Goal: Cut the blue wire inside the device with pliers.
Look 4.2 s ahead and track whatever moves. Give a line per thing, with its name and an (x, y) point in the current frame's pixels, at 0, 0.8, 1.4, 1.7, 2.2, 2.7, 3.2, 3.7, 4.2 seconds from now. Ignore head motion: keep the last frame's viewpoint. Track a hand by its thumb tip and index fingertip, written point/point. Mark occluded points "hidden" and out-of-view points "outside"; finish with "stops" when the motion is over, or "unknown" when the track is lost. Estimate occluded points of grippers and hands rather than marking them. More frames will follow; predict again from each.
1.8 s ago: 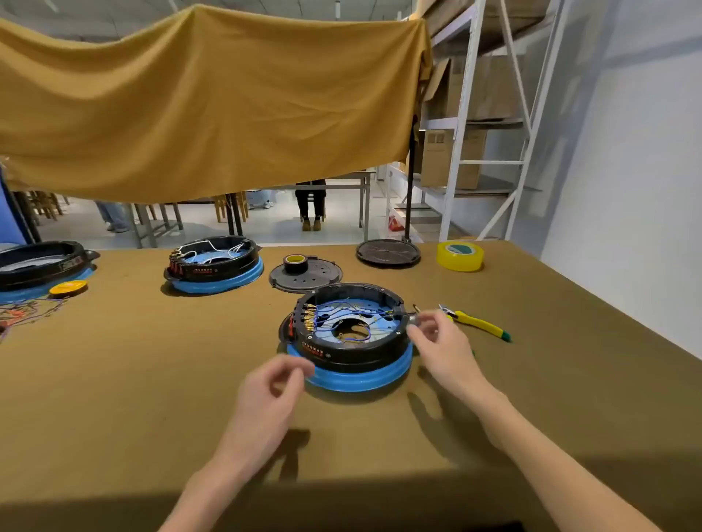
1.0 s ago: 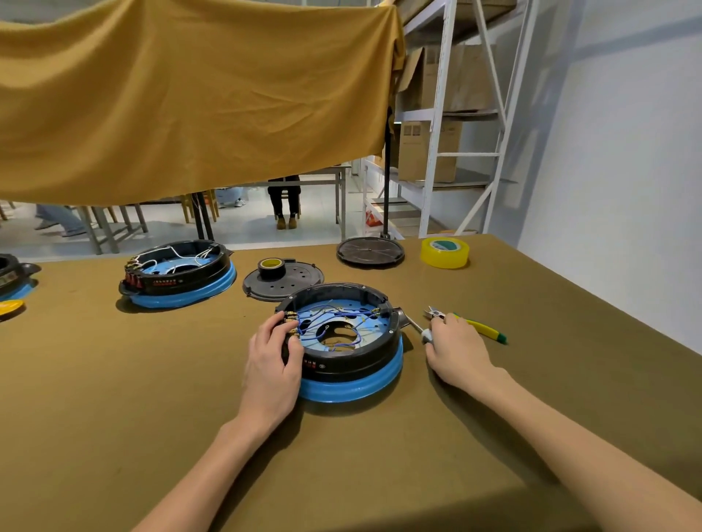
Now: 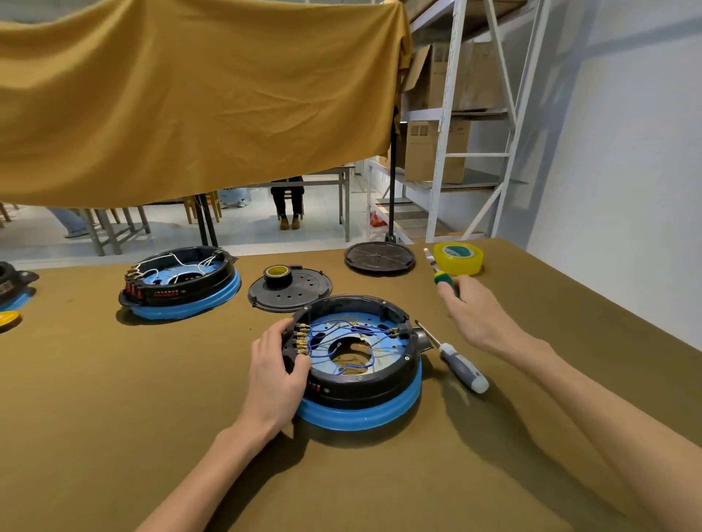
yellow and green pliers: (444, 281) (341, 305) (340, 306) (333, 303) (329, 300) (328, 296) (329, 302) stops
left hand: (304, 352)/(295, 318) (295, 332)/(297, 308) (297, 330)/(299, 309) (297, 331)/(297, 311) (298, 329)/(298, 312) (324, 334)/(307, 309) (320, 335)/(312, 312) (320, 331)/(292, 306) (295, 324)/(290, 309)
right hand: (438, 280)/(447, 302) (337, 325)/(346, 298) (334, 326)/(343, 297) (330, 325)/(339, 296) (326, 320)/(342, 294) (326, 318)/(339, 293) (324, 322)/(348, 306) (324, 325)/(342, 304) (327, 326)/(342, 305)

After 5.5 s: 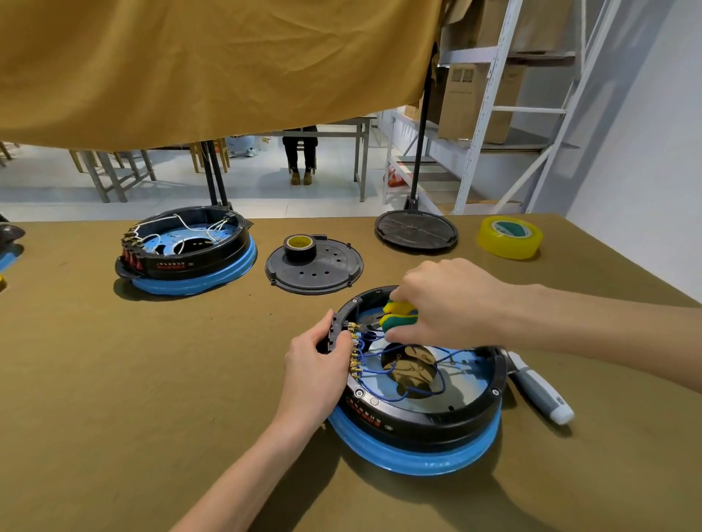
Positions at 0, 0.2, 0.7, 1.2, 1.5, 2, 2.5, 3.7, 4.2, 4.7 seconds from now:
yellow and green pliers: (395, 316) (395, 315) (396, 318) (396, 323) (400, 321) (407, 325) (405, 326) (394, 335) (393, 335) (384, 335)
left hand: (344, 329)/(325, 302) (343, 326)/(324, 298) (345, 329)/(327, 300) (345, 329)/(329, 300) (345, 327)/(329, 299) (346, 329)/(330, 300) (340, 324)/(328, 301) (356, 341)/(332, 302) stops
right hand: (379, 329)/(397, 299) (377, 327)/(396, 297) (377, 330)/(397, 299) (377, 330)/(401, 304) (383, 332)/(410, 309) (384, 336)/(408, 310) (383, 344)/(395, 301) (379, 346)/(401, 314) (379, 349)/(404, 320) (376, 339)/(403, 319)

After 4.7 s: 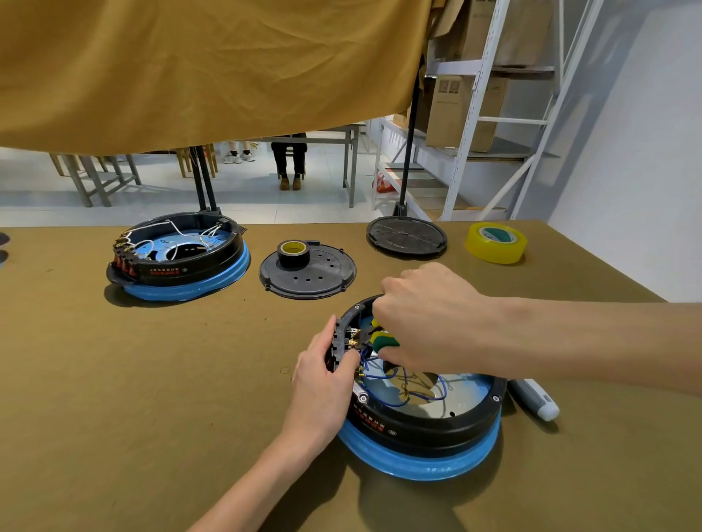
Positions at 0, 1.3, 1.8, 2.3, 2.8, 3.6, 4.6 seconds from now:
yellow and green pliers: (381, 338) (388, 345) (391, 350) (397, 341) (394, 345) (399, 340) (402, 348)
right hand: (373, 341)/(398, 322) (374, 350)/(396, 322) (377, 351)/(401, 330) (387, 350)/(403, 318) (384, 352)/(410, 330) (386, 347)/(420, 330) (387, 363)/(408, 329)

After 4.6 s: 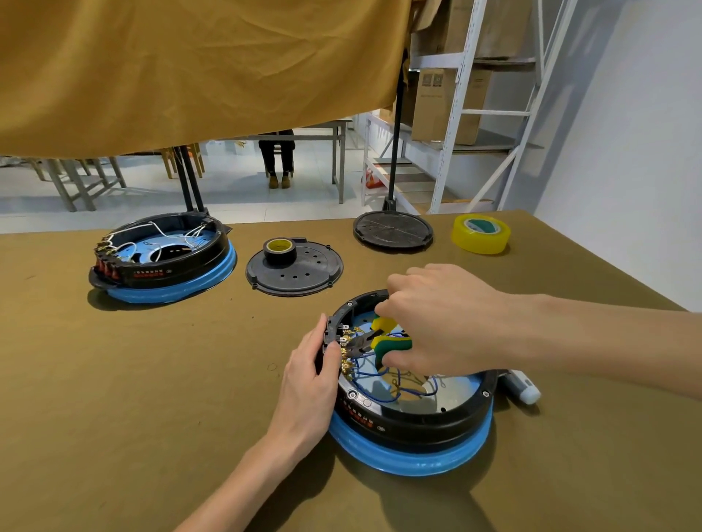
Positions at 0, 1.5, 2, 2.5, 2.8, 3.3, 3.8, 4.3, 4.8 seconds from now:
yellow and green pliers: (385, 339) (371, 352) (386, 348) (408, 349) (401, 360) (402, 364) (416, 375) (463, 320) (432, 295)
left hand: (338, 336)/(322, 307) (344, 353)/(325, 308) (346, 355)/(326, 308) (329, 345)/(324, 311) stops
right hand: (370, 355)/(391, 321) (363, 360)/(382, 329) (370, 355)/(404, 332) (388, 365)/(406, 325) (382, 375)/(396, 334) (380, 374)/(400, 338) (394, 380)/(408, 341) (432, 328)/(436, 285) (410, 299)/(433, 284)

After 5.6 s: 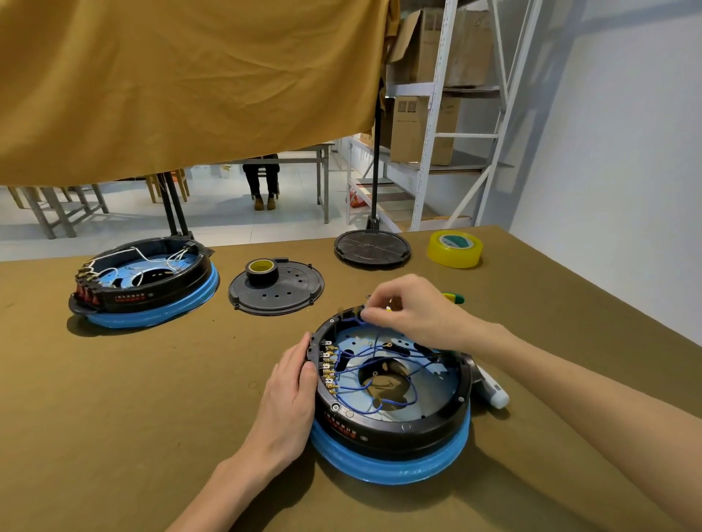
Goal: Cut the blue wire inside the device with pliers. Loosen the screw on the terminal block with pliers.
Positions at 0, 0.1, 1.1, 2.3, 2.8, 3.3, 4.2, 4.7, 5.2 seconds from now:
round black and blue device with blue wires: (391, 393) (389, 392) (386, 388) (378, 383) stops
yellow and green pliers: (422, 313) (422, 313) (422, 313) (422, 313) (422, 313) (404, 309) (360, 358) (354, 328) (339, 320)
short blue wire with brass terminals: (365, 324) (379, 307) (405, 362) (471, 286) (479, 327) hidden hidden (459, 330) (459, 330)
left hand: (312, 355)/(308, 325) (319, 352)/(309, 323) (311, 342)/(307, 318) (299, 338)/(304, 319) (301, 337)/(305, 318) (303, 339)/(303, 318) (311, 352)/(302, 320) stops
right hand: (360, 311)/(364, 319) (376, 298)/(378, 309) (395, 355)/(403, 353) (472, 287)/(465, 286) (491, 284)/(492, 304) (389, 322)/(416, 294) (368, 358)/(371, 321) (358, 330)/(378, 311) (349, 331)/(365, 305)

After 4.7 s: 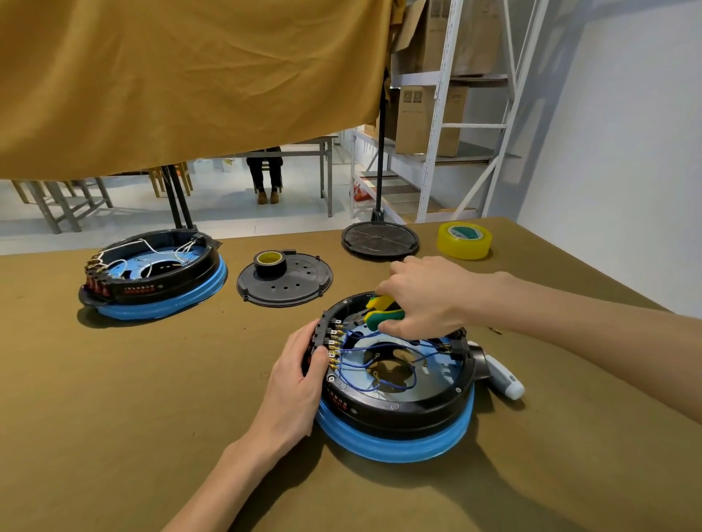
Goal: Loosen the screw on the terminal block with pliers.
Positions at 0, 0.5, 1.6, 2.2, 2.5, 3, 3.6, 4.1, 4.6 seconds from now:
yellow and green pliers: (380, 314) (371, 314) (385, 318) (415, 305) (402, 324) (401, 312) (375, 302) (365, 300) (355, 299)
right hand: (371, 321)/(390, 302) (362, 322)/(377, 296) (375, 324)/(389, 299) (400, 313)/(410, 288) (389, 332)/(408, 325) (389, 317)/(413, 310) (378, 338)/(388, 326) (360, 329)/(377, 321) (363, 332)/(371, 317)

